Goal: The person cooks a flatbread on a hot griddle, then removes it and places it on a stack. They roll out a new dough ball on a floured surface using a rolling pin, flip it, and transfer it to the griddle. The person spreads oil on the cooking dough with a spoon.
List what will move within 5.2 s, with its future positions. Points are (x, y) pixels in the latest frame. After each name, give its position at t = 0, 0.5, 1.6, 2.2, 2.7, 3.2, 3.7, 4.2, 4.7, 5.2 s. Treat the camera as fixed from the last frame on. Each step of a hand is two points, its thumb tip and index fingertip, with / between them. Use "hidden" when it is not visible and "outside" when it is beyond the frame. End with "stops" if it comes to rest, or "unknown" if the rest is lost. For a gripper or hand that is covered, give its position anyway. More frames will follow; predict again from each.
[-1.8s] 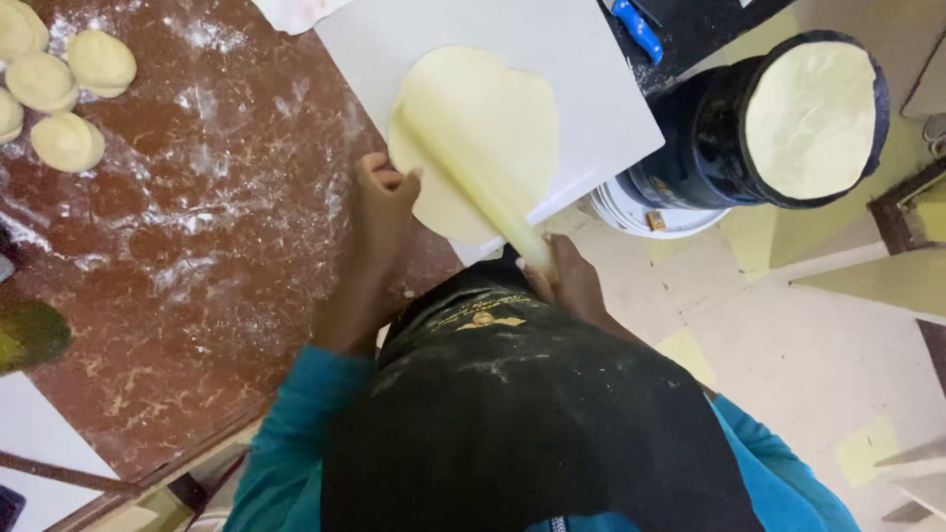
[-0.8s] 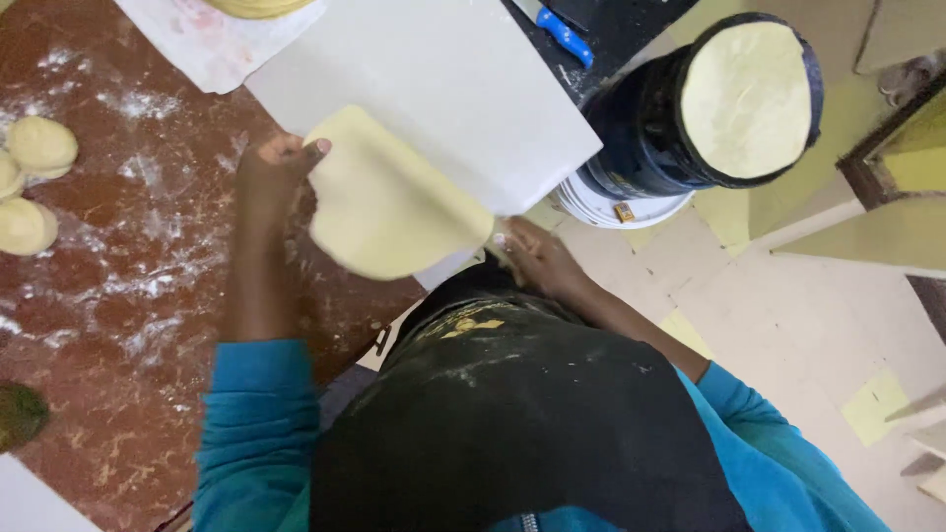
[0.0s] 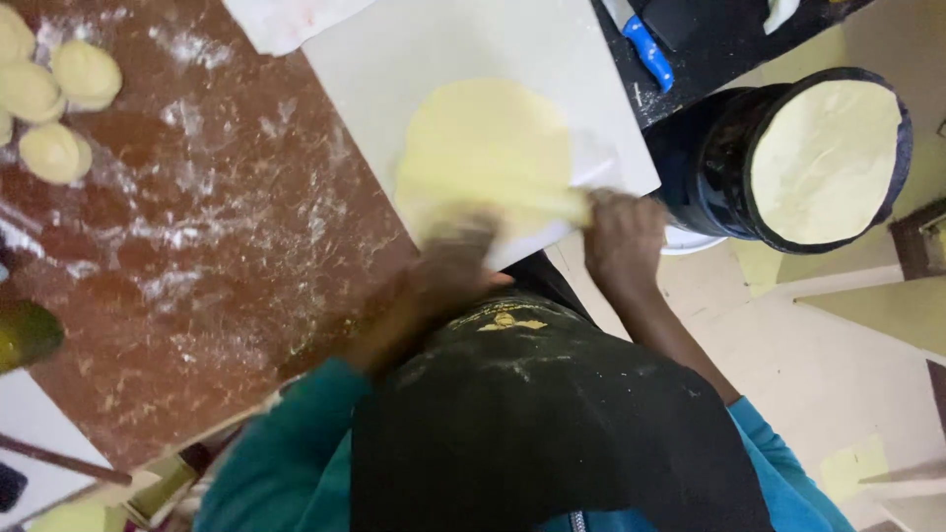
pale rolling pin: (510, 194) (499, 121) (467, 228) (522, 180) (491, 184) (591, 96) (576, 56) (488, 140) (486, 104) (488, 76)
round sheet of raw dough: (485, 160) (487, 138) (485, 154) (526, 156) (442, 191) (454, 159) (451, 162) (463, 161) (468, 152) (470, 146)
right hand: (576, 218)/(595, 194) (564, 122)/(603, 63) (522, 298)/(542, 265) (558, 246)/(550, 240) (556, 246)/(560, 224) (621, 184)/(649, 151) (584, 172)/(609, 139) (550, 188)/(570, 160) (542, 96)/(576, 27) (542, 40)/outside

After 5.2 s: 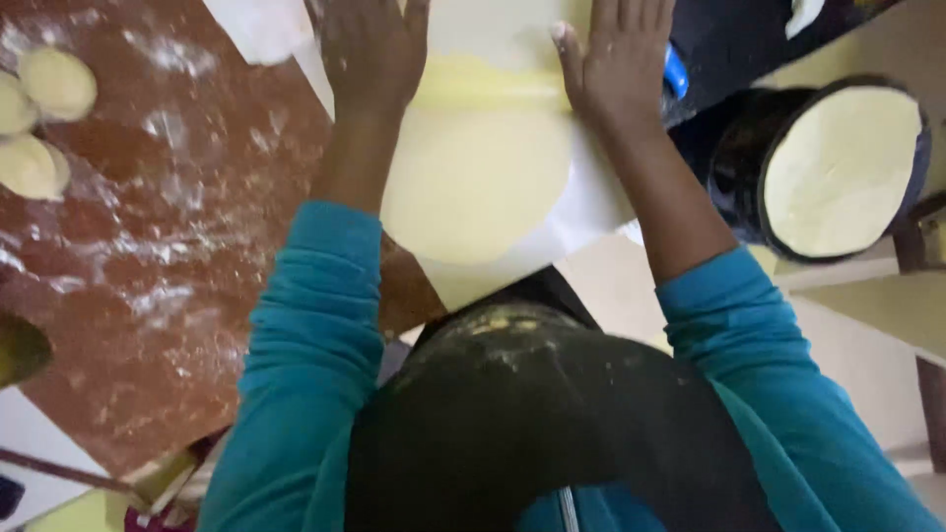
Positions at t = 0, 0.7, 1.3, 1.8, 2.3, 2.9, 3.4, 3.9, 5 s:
pale rolling pin: (495, 86) (486, 251) (270, 242) (253, 287) (250, 279) (253, 274) (258, 277) (257, 277) (487, 217)
round sheet of raw dough: (476, 160) (468, 185) (475, 184) (467, 180) (467, 180) (467, 180) (467, 180) (467, 180) (505, 185)
right hand: (554, 49)/outside (555, 274)/(576, 241) (518, 103)/(520, 53) unknown

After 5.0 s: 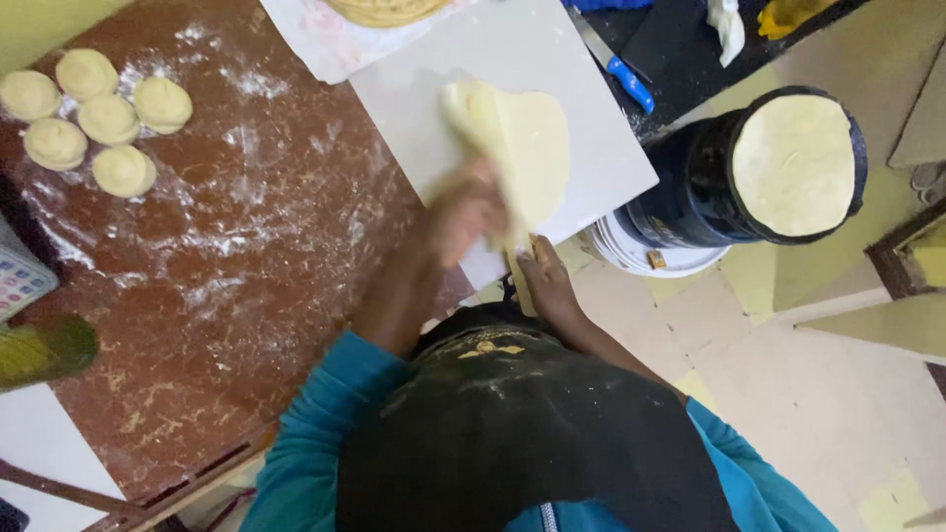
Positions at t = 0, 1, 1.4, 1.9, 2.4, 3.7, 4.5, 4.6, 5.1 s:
pale rolling pin: (500, 199) (512, 188) (573, 128) (510, 146) (494, 126) (367, 244) (407, 255) stops
round sheet of raw dough: (514, 160) (452, 176) (468, 156) (474, 151) (484, 154) (473, 176) stops
left hand: (494, 182)/(504, 170) (425, 123)/(413, 118) (560, 184)/(511, 124) (552, 276)/(540, 210) unknown
right hand: (527, 249)/(531, 237) (546, 246)/(545, 235) (598, 196)/(622, 168) (579, 180)/(584, 154) (548, 87)/(577, 38) (449, 262)/(449, 249) (746, 185)/(766, 146) (754, 172)/(779, 137) (798, 82)/(835, 64)

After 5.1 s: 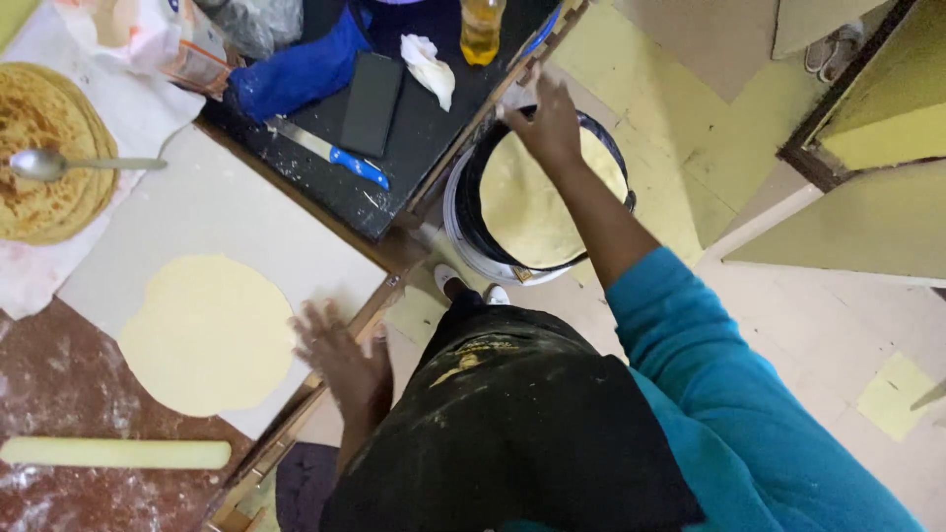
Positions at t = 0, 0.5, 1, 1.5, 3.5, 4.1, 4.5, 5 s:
pale round flatbread: (547, 197) (547, 197) (552, 185) (557, 204) (544, 188) (552, 189) (554, 207) (548, 169)
plastic bottle of yellow oil: (482, 22) (489, 7) (635, 81) (557, 101) (463, 21) (463, 21) (463, 21) hidden
metal spoon: (87, 164) (87, 164) (87, 164) (87, 164) (255, 151) (593, 95) (573, 137) (618, 113)
left hand: (377, 326)/(323, 299) (501, 255)/(470, 207) (572, 214)/(541, 156) (578, 214)/(552, 167) (288, 182)/(300, 176) (574, 212)/(541, 193) (581, 219)/(528, 193) (563, 216)/(552, 150)
right hand: (501, 110)/(536, 74) (472, 17)/outside (643, 95)/(614, 61) (550, 104)/(525, 89) (425, 154)/(405, 148) (625, 81)/(596, 94) (546, 151)/(596, 131) (621, 116)/(641, 121)

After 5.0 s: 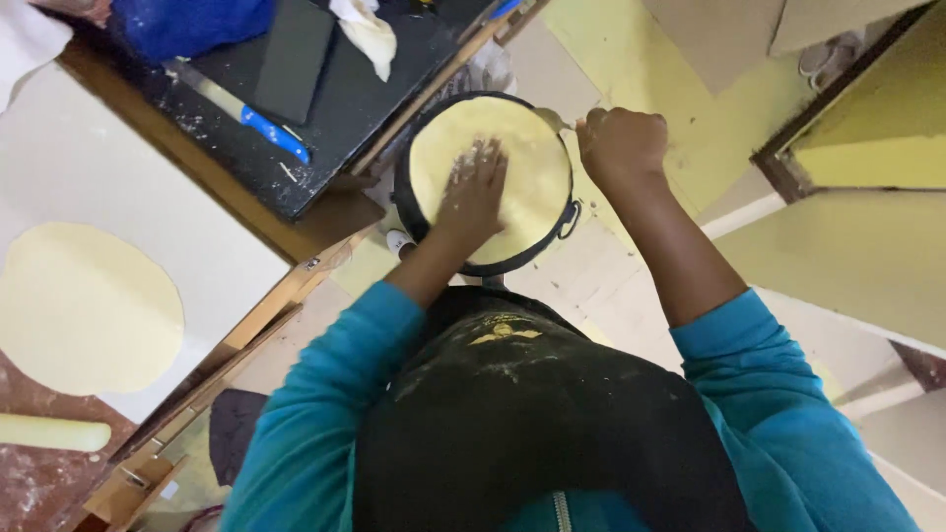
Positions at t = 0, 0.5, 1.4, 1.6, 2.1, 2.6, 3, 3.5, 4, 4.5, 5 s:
metal spoon: (575, 127) (585, 194) (534, 220) (458, 245) (359, 307) (350, 305) (356, 301) (359, 301) (370, 313) (395, 350) (386, 352)
left hand: (505, 225)/(502, 154) (495, 211)/(497, 165) (526, 236)/(522, 227) (469, 238)/(486, 230) (366, 291)/(387, 274) (353, 292)/(385, 293) (362, 292)/(392, 304) (366, 296)/(398, 300) (376, 308)/(407, 319) (395, 344)/(426, 344) (391, 346)/(413, 331)
right hand: (578, 130)/(600, 138) (593, 199)/(600, 208) (552, 240)/(540, 240) (485, 251)/(487, 257) (446, 242)/(438, 196) (438, 235)/(430, 190) (434, 232)/(429, 187) (436, 239)/(427, 195) (442, 221)/(439, 172) (459, 236)/(439, 207) (446, 242)/(445, 190)

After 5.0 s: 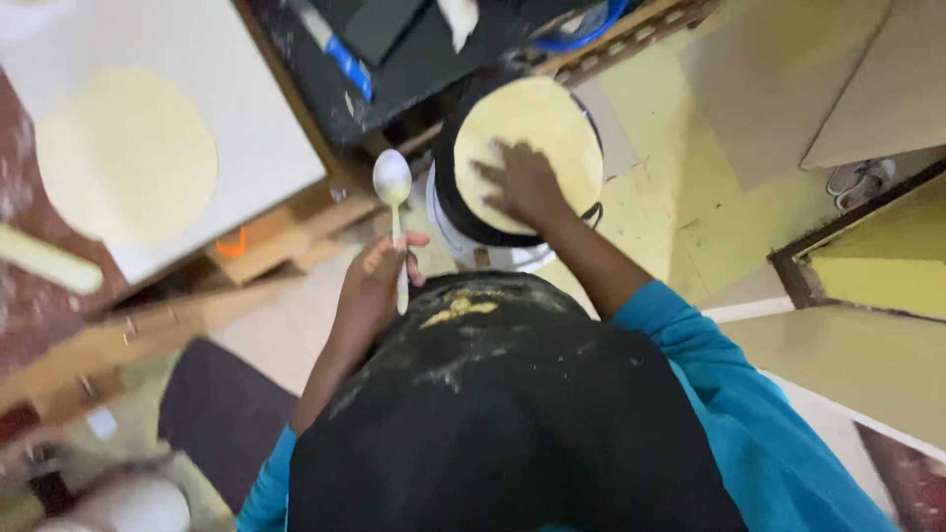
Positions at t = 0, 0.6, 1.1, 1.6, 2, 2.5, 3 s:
metal spoon: (396, 229) (290, 163) (317, 146) (323, 169) (324, 174) (331, 158) (334, 155)
left hand: (399, 240)/(422, 238) (288, 174)/(316, 185) (310, 161)/(340, 176) (323, 183)/(351, 191) (325, 187)/(353, 196) (328, 169)/(356, 180) (332, 163)/(360, 176)
right hand: (471, 192)/(484, 144) (453, 164)/(484, 122) (462, 153)/(497, 114) (453, 161)/(485, 119) (458, 152)/(488, 115) (471, 175)/(480, 136) (481, 168)/(500, 129)

